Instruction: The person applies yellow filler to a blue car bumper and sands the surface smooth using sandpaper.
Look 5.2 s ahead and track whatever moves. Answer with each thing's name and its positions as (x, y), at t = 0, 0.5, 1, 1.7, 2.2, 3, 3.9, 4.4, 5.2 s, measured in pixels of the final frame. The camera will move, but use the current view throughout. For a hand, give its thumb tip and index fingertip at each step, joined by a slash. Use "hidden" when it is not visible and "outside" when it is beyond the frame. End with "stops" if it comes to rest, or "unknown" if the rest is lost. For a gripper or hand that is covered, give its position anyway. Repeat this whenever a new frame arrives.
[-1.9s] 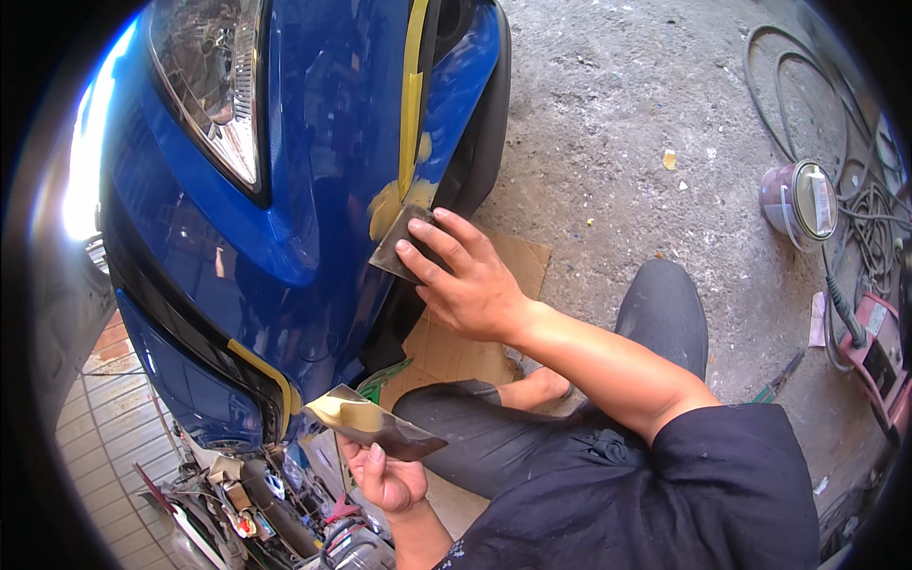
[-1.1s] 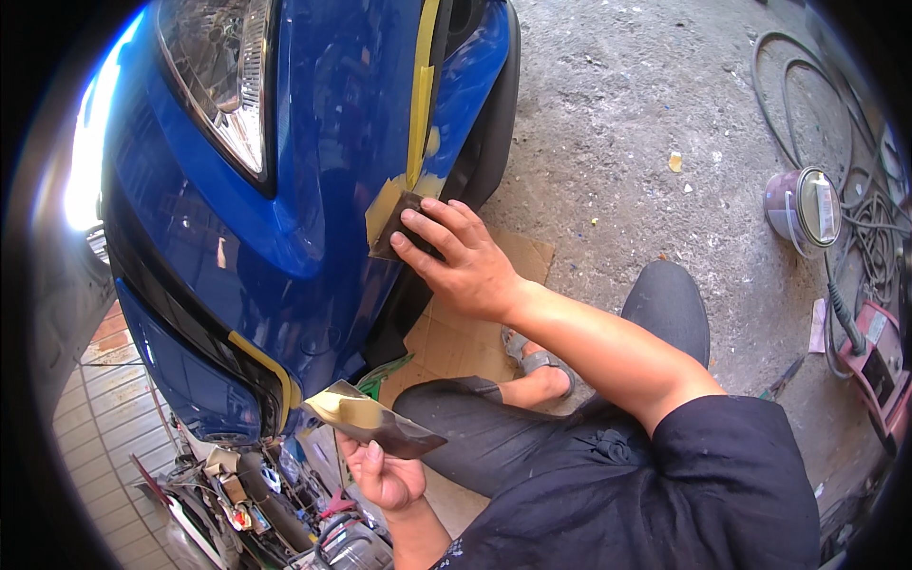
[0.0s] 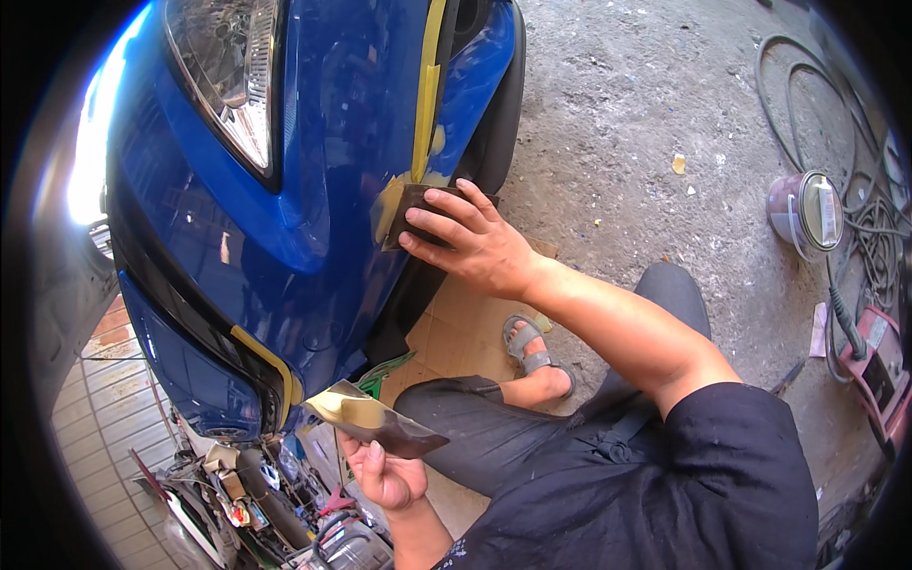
thin rectangular metal filler spreader: (422, 218) (436, 224) (463, 237) (461, 352) (429, 244) (443, 239) (435, 218) (439, 218) (446, 215)
metal plate with yellow filler: (376, 420) (375, 419) (390, 384) (368, 349) (336, 404) (350, 400) (354, 398) (354, 394) (357, 386)
left hand: (378, 452)/(344, 409) (379, 452)/(342, 406) (395, 416)/(361, 373) (383, 389)/(347, 350) (343, 432)/(306, 403) (352, 429)/(320, 399) (356, 428)/(324, 395) (357, 425)/(326, 392) (361, 417)/(327, 383)
right hand: (450, 254)/(407, 241) (459, 259)/(421, 244) (488, 282)/(449, 257) (496, 390)/(463, 376) (455, 277)/(420, 260) (458, 275)/(428, 256) (455, 257)/(427, 229) (458, 256)/(430, 229) (465, 253)/(437, 226)

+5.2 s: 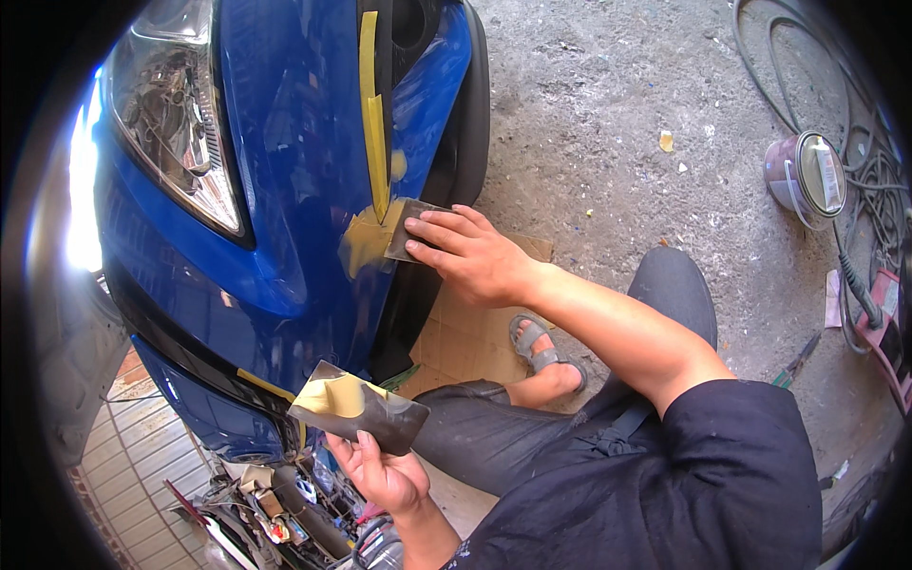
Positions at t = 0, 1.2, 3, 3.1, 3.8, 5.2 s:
thin rectangular metal filler spreader: (423, 234) (457, 269) (426, 247) (428, 249) (410, 230) (378, 249)
metal plate with yellow filler: (358, 408) (334, 391) (355, 402) (355, 402) (358, 403) (345, 400)
left hand: (363, 436)/(330, 407) (350, 416)/(312, 396) (364, 428)/(329, 402) (364, 428)/(329, 401) (366, 428)/(332, 401) (347, 428)/(313, 398)
right hand: (448, 268)/(415, 247) (469, 306)/(457, 279) (436, 280)/(427, 256) (439, 280)/(428, 258) (428, 263)/(399, 243) (384, 291)/(384, 239)

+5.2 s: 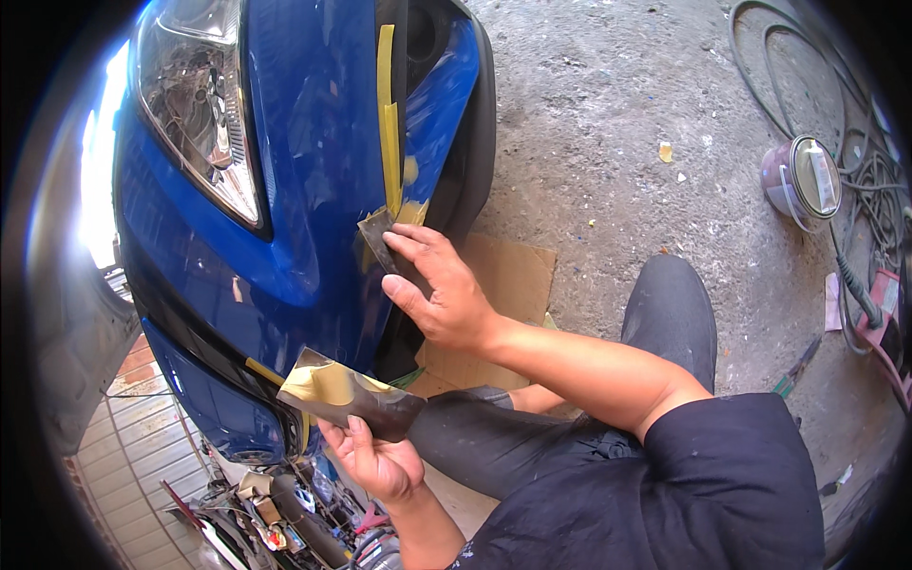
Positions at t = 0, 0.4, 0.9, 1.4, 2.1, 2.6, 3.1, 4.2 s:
thin rectangular metal filler spreader: (388, 248) (436, 281) (421, 276) (370, 277) (423, 368) (518, 302) (545, 327) (531, 385)
metal plate with yellow filler: (351, 395) (353, 398) (356, 398) (352, 406) (320, 420) (360, 391) (478, 363) (509, 398)
left hand: (352, 421)/(319, 392) (355, 424)/(323, 393) (360, 424)/(327, 393) (352, 432)/(321, 403) (324, 447)/(294, 419) (359, 421)/(329, 385) (459, 384)/(452, 329) (486, 406)/(479, 362)
right hand: (392, 287)/(394, 239) (432, 234)/(408, 258) (410, 220)/(402, 249) (349, 236)/(364, 248) (447, 398)/(423, 367) (526, 279)/(500, 260) (551, 322)/(522, 289) (599, 392)/(521, 423)

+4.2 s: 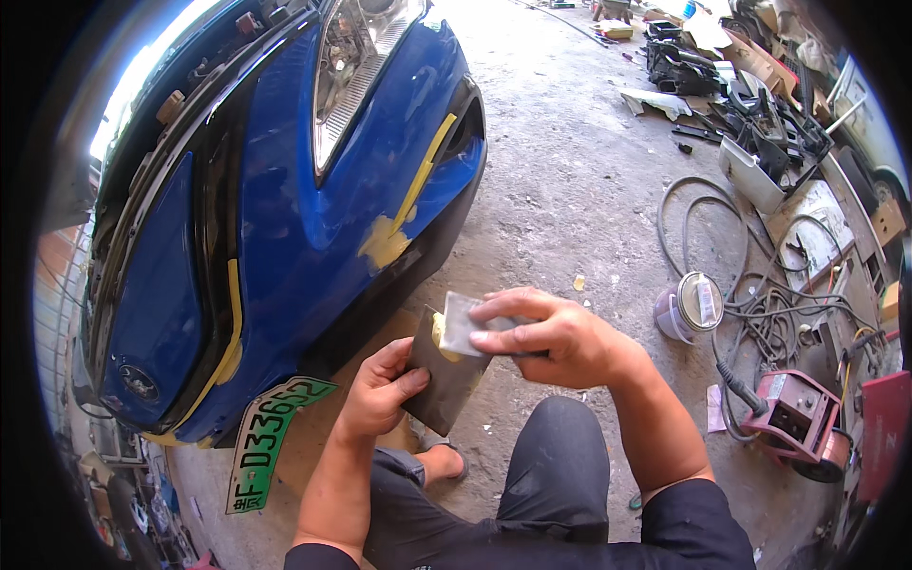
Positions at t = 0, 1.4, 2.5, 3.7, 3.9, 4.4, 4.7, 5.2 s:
thin rectangular metal filler spreader: (484, 328) hidden (516, 356) (444, 270) (419, 280) (392, 269) (384, 250) (378, 255)
metal plate with yellow filler: (445, 373) hidden (436, 326) (364, 351) (336, 353) (331, 374) (319, 380) (315, 379)
left hand: (424, 376)/(431, 337) (464, 266)/(461, 258) (429, 352)/(423, 306) (360, 378)/(346, 339) (337, 381)/(311, 341) (333, 400)/(302, 360) (324, 408)/(289, 367) (320, 402)/(287, 364)
right hand: (524, 355)/(477, 344) (487, 366)/(491, 365) (516, 384)/(526, 341) (457, 271)/(445, 254) (422, 294)/(417, 274) (385, 297)/(400, 255) (373, 278)/(394, 238) (364, 280)/(389, 241)

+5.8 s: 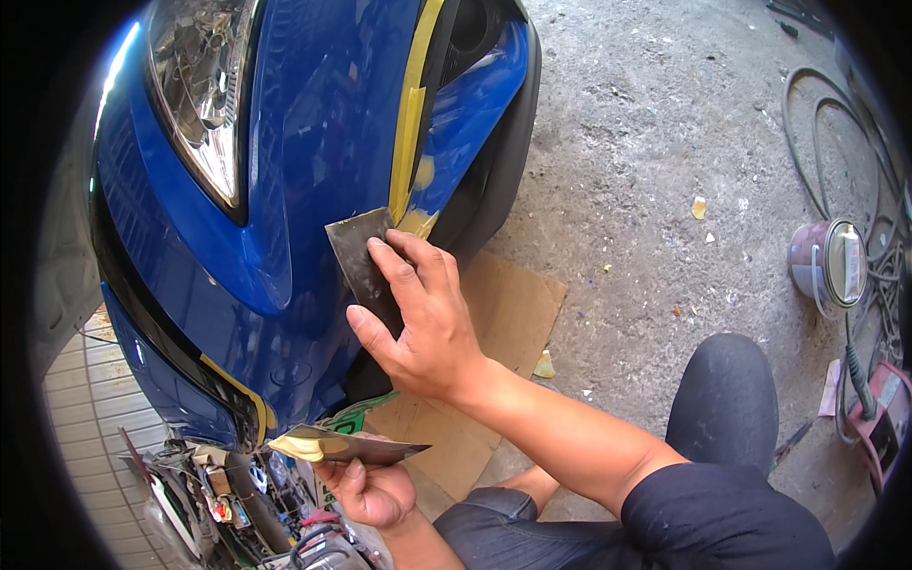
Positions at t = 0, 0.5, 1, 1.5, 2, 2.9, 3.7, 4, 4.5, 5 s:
thin rectangular metal filler spreader: (369, 266) (384, 297) (381, 282) (372, 284) (383, 262) (410, 401) (372, 282) (370, 304) (421, 392) (379, 268)
metal plate with yellow filler: (348, 446) (347, 447) (347, 446) (349, 449) (346, 454) (327, 428) (325, 444) (327, 446) (331, 428) (334, 432)
left hand: (356, 472)/(308, 440) (356, 474)/(314, 445) (357, 474)/(316, 445) (359, 476)/(316, 447) (356, 482)/(310, 444) (337, 456)/(296, 420) (335, 470)/(295, 439) (336, 472)/(297, 438) (339, 457)/(302, 417) (345, 462)/(304, 425)
right hand: (363, 315)/(381, 244) (382, 344)/(389, 279) (379, 329)/(387, 261) (370, 332)/(372, 268) (381, 310)/(381, 242) (448, 432)/(407, 410) (362, 334)/(366, 261) (372, 351)/(359, 289) (456, 425)/(418, 399) (414, 309)/(377, 283)

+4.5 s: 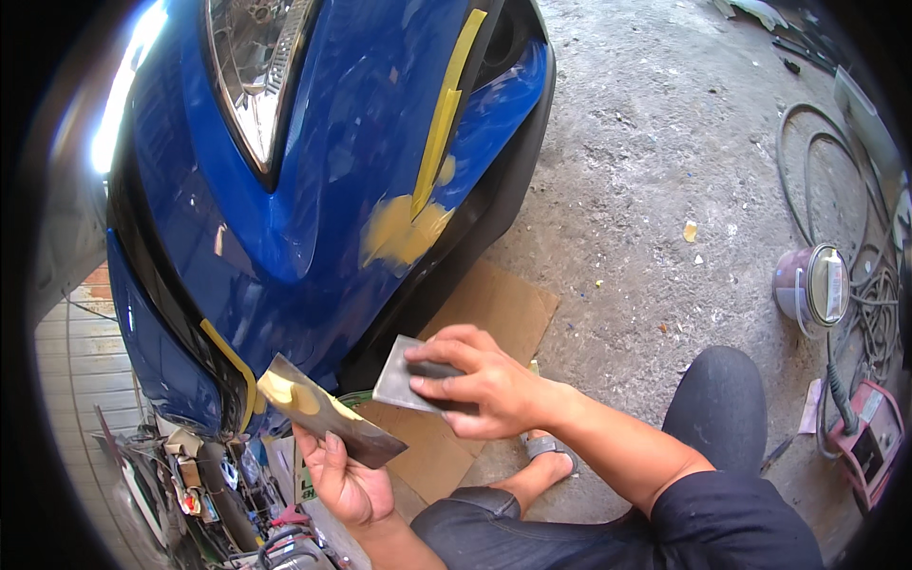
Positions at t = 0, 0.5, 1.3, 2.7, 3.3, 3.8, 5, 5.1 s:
thin rectangular metal filler spreader: (423, 379) (394, 255) (439, 267) (396, 269) (413, 344) (403, 248) (465, 353) (468, 336)
metal plate with yellow filler: (328, 412) (330, 417) (338, 410) (339, 408) (334, 409) (343, 407) (351, 375) (347, 371)
left hand: (334, 441)/(297, 398) (339, 448)/(299, 407) (345, 441)/(306, 400) (343, 435)/(308, 395) (340, 438)/(302, 398) (349, 436)/(310, 393) (358, 407)/(318, 364) (363, 406)/(323, 366)
right hand: (456, 415)/(421, 385) (423, 298)/(391, 268) (456, 311)/(433, 279) (397, 315)/(395, 263) (448, 382)/(421, 348) (432, 286)/(404, 262) (492, 384)/(467, 358) (493, 372)/(469, 344)

